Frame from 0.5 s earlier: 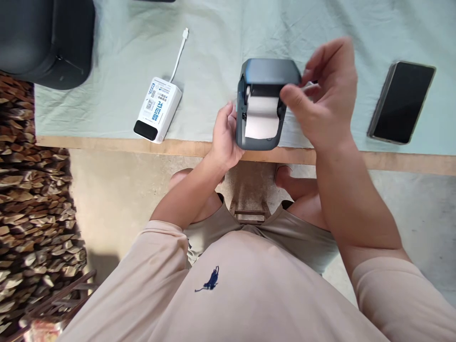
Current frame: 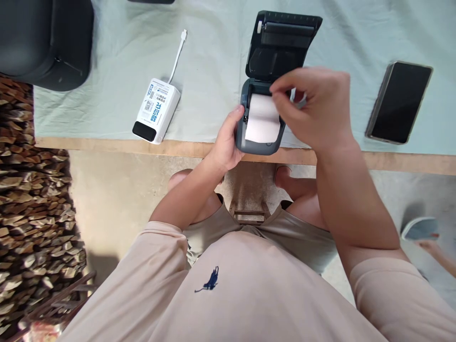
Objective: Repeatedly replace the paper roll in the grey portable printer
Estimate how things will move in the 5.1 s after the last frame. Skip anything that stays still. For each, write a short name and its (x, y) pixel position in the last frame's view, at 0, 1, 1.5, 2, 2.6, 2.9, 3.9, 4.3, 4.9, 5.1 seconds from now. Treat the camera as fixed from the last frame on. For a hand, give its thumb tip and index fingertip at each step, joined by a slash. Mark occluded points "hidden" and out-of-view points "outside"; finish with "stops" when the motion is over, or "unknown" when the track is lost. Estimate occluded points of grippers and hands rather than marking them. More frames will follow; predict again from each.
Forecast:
white paper roll with narrow core: (264, 109) (391, 42) (359, 64) (356, 75) stops
white paper roll with wide black core: (313, 85) (313, 85) (313, 85) (313, 85) (308, 87) (341, 63) (276, 91) (264, 102) (257, 108) (258, 109)
left hand: (238, 91)/(259, 105) (243, 95)/(255, 105) (239, 96)/(256, 101) (237, 98)/(258, 103) (236, 96)/(258, 101) (234, 93)/(256, 101) (237, 91)/(255, 110) stops
right hand: (261, 95)/(269, 99) (390, 50)/(383, 43) (345, 88)/(368, 55) (347, 74)/(376, 37) (298, 98)/(304, 72) (316, 74)/(346, 34) (276, 110)/(279, 78) (276, 112)/(263, 108) (266, 102)/(257, 117) (270, 102)/(260, 114)

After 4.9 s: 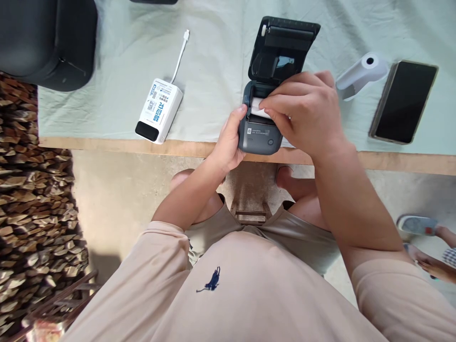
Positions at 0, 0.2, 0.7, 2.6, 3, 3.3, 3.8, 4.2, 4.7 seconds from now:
white paper roll with wide black core: (261, 107) (262, 108) (263, 108) (265, 114) (262, 128) (265, 130) (265, 132) (263, 133) (261, 133)
left hand: (239, 92)/(256, 112) (241, 92)/(256, 111) (251, 101)/(257, 111) (260, 126)/(253, 116) (261, 123)/(253, 113) (263, 124)/(254, 111) (266, 123)/(255, 111) (248, 99)/(258, 107) (238, 102)/(257, 97)
right hand: (269, 101)/(260, 117) (273, 101)/(262, 113) (274, 108)/(268, 116) (285, 84)/(275, 66) (274, 112)/(265, 110) (273, 104)/(271, 89) (269, 112)/(271, 80) (266, 111)/(270, 81) (268, 110)/(267, 79)

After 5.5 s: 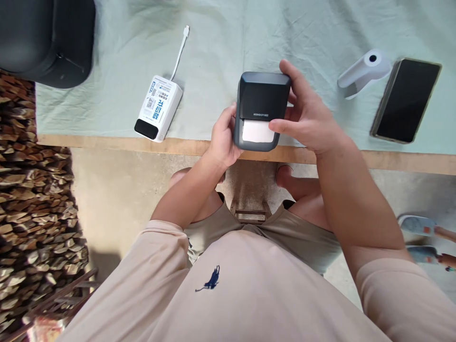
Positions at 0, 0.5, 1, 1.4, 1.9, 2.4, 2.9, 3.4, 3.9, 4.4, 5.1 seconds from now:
grey portable printer: (261, 111) (262, 104) (260, 103) (265, 105) (262, 107) (261, 102) stops
white paper roll with narrow core: (363, 71) (363, 71) (363, 71) (363, 71) (363, 71) (363, 71) (363, 71) (363, 71) (375, 60) hidden (260, 100)
white paper roll with wide black core: (258, 131) (262, 102) (260, 101) (264, 108) (271, 95) (344, 60) (308, 81) stops
left hand: (237, 104)/(246, 109) (231, 101)/(258, 95) (230, 102)/(254, 98) (239, 104)/(253, 101) (232, 101)/(254, 97) (233, 99)/(254, 99) (233, 99)/(256, 99) (237, 96)/(256, 105) (234, 97)/(255, 104) (239, 97)/(255, 99) (241, 95)/(254, 104)
right hand: (267, 125)/(272, 65) (296, 50)/(309, 86) (272, 83)/(274, 91) (272, 116)/(265, 103) (275, 111)/(275, 95) (351, 59)/(337, 55) (303, 99)/(311, 68) (358, 78)/(406, 47) (355, 86)/(400, 50) (318, 79)/(346, 18) (268, 103)/(264, 109)

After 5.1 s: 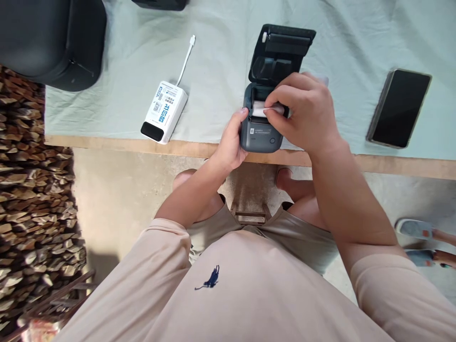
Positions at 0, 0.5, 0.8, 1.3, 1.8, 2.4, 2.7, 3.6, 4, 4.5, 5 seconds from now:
white paper roll with narrow core: (265, 108) (262, 109) (266, 113) (267, 113) (269, 130) (276, 136) (265, 138) (267, 136) (264, 137) (253, 131) (265, 113)
left hand: (244, 101)/(257, 110) (259, 112)/(254, 116) (262, 122)/(255, 114) (261, 127)/(255, 117) (264, 127)/(254, 114) (263, 126)/(260, 113) (249, 106)/(260, 105) (238, 102)/(258, 105) (241, 104)/(253, 109) (225, 88)/(255, 105) (238, 94)/(260, 107)
right hand: (270, 109)/(266, 114) (260, 127)/(258, 131) (293, 90)/(303, 69) (293, 81)/(284, 66) (282, 108)/(281, 101) (266, 111)/(283, 73) (261, 113)/(271, 74) (274, 110)/(275, 74) (270, 112)/(272, 74) (261, 128)/(274, 68) (286, 64)/(278, 81)

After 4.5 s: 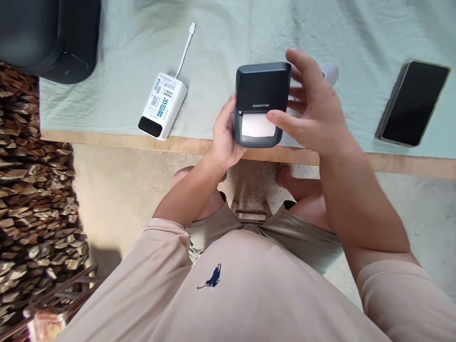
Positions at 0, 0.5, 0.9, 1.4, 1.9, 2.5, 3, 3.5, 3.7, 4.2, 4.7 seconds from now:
grey portable printer: (261, 105) (269, 101) stops
white paper roll with narrow core: (257, 125) (271, 105) (276, 111) hidden (385, 58) (366, 72) stops
white paper roll with wide black core: (330, 73) (330, 73) (330, 73) (330, 73) (330, 73) (330, 73) (312, 79) hidden (323, 55) (277, 97) (267, 100)
left hand: (227, 79)/(259, 99) (241, 86)/(264, 101) (252, 100)/(259, 108) (239, 99)/(255, 90) (242, 100)/(256, 93) (240, 99)/(253, 92) (243, 99)/(256, 94) (241, 98)/(252, 87) (244, 97)/(256, 88) (247, 96)/(263, 106) (242, 94)/(262, 104)
right hand: (264, 123)/(281, 57) (296, 49)/(285, 71) (265, 121)/(272, 108) (358, 59)/(372, 26) (355, 83)/(374, 59) (360, 90)/(403, 34) (302, 98)/(312, 71) (332, 79)/(371, 23) (295, 89)/(310, 46) (281, 104)/(273, 99) (274, 100)/(271, 113)

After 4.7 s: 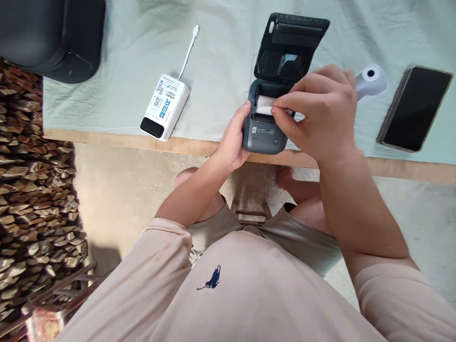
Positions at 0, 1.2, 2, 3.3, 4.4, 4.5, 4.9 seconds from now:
white paper roll with wide black core: (269, 105) (276, 114) (276, 133) (269, 133) (277, 114) (279, 115) (292, 98)
left hand: (244, 97)/(264, 107) (273, 138)/(264, 111) (277, 137)/(266, 106) (250, 101)/(267, 105) (261, 107)/(266, 110) (260, 110)/(267, 111) (254, 104)/(264, 112)
right hand: (276, 104)/(273, 117) (301, 75)/(296, 63) (279, 116)/(290, 72) (270, 123)/(282, 75) (282, 113)/(277, 101) (287, 118)/(277, 103) (291, 110)/(290, 81)

